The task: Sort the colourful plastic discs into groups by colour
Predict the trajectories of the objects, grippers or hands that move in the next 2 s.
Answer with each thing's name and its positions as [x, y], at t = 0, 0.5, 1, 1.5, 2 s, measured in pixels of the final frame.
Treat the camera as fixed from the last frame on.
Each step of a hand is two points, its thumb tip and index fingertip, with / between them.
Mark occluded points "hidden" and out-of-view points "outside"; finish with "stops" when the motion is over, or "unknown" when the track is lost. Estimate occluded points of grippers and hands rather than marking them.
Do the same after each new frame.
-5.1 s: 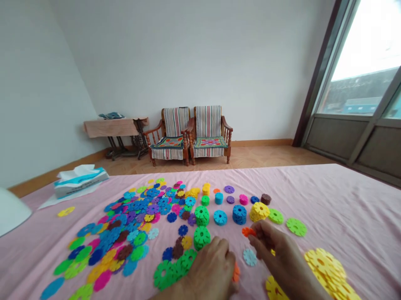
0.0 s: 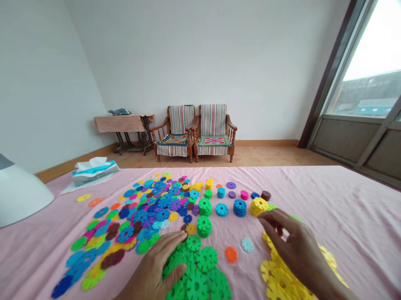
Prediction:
left hand: [183, 265]/[187, 236] [169, 271]/[170, 242] [180, 264]/[188, 230] [175, 265]/[186, 230] [162, 264]/[175, 235]
right hand: [263, 221]/[261, 225] [251, 233]/[249, 237] [249, 232]/[248, 239] [247, 236]/[248, 243] [247, 237]/[249, 244]

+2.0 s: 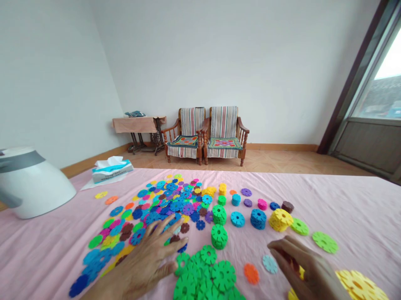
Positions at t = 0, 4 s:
pile of mixed-colour plastic discs: [150, 218] [141, 215]
left hand: [176, 273]/[188, 242] [186, 201]/[190, 203]
right hand: [272, 255]/[273, 263] [255, 255]/[254, 266]

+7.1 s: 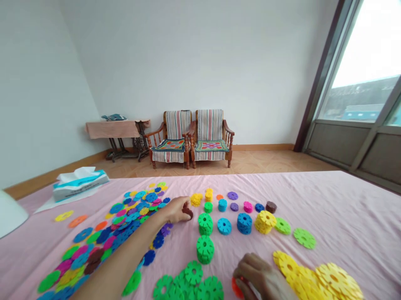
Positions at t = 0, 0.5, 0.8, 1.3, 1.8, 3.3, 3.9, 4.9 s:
brown plastic disc: [187, 212] [223, 246] [232, 257] [283, 196] [281, 203] stops
lime green plastic disc: [305, 238] [305, 238] [305, 238] [305, 238] [305, 238] [303, 234] [301, 236] [286, 224]
left hand: [189, 218]/[189, 211] [229, 256]/[229, 235] [241, 275]/[244, 238] [201, 247]/[201, 229] [180, 238]/[178, 234] [175, 241]/[175, 241] stops

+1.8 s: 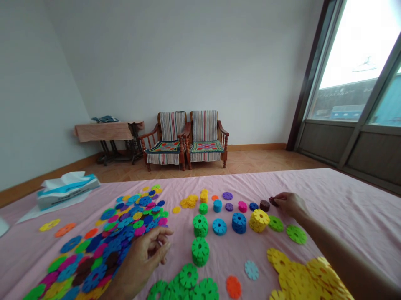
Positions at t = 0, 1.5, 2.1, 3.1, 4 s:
lime green plastic disc: [296, 234] [295, 231] [293, 233] [279, 221] [276, 220]
left hand: [174, 241]/[172, 238] [169, 245]/[170, 245] stops
right hand: [275, 198]/[277, 198] [298, 235]/[295, 228] [298, 238]/[286, 225] [281, 225]/[279, 219] [274, 225]/[267, 211]

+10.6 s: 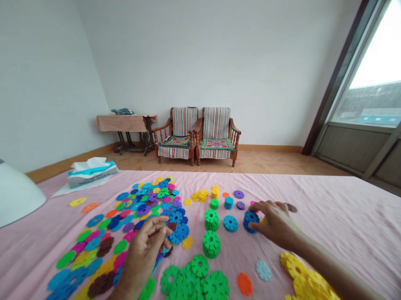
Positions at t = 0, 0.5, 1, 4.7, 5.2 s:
blue plastic disc: hidden hidden hidden [152, 226] [179, 232]
left hand: [168, 227]/[167, 221] [176, 239]/[179, 239] [186, 260]/[192, 264] [154, 232]/[160, 221] [178, 231]/[179, 229]
right hand: [253, 222]/[250, 213] [247, 260]/[240, 245] outside/[207, 277] unknown

